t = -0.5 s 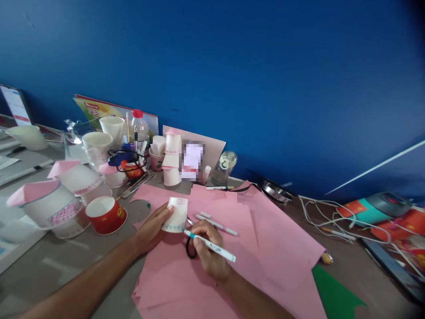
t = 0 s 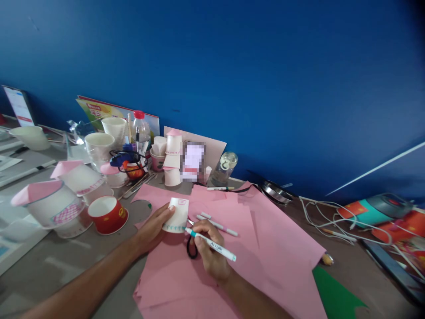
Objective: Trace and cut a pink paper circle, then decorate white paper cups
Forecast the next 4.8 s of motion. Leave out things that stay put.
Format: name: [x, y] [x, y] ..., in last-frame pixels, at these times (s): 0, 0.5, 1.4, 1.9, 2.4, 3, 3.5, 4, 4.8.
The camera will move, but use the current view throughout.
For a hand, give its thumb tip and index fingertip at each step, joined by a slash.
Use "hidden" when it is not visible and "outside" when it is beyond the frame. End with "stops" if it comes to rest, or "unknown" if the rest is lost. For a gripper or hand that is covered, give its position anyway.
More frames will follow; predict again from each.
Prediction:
white paper cup with teal and pink markings: [177, 215] [177, 214] [178, 216] [178, 214] [174, 209] [171, 205] [172, 208] [179, 213] [163, 195]
white marker with teal tip: [211, 245] [213, 243] [212, 242] [216, 237] [216, 235] [211, 232] [209, 237] [207, 233] [208, 232]
right hand: [197, 236]/[193, 236] [200, 234]/[196, 235] [198, 234]/[195, 235] [205, 228]/[200, 229] [206, 225]/[205, 211] [202, 223]/[201, 211] stops

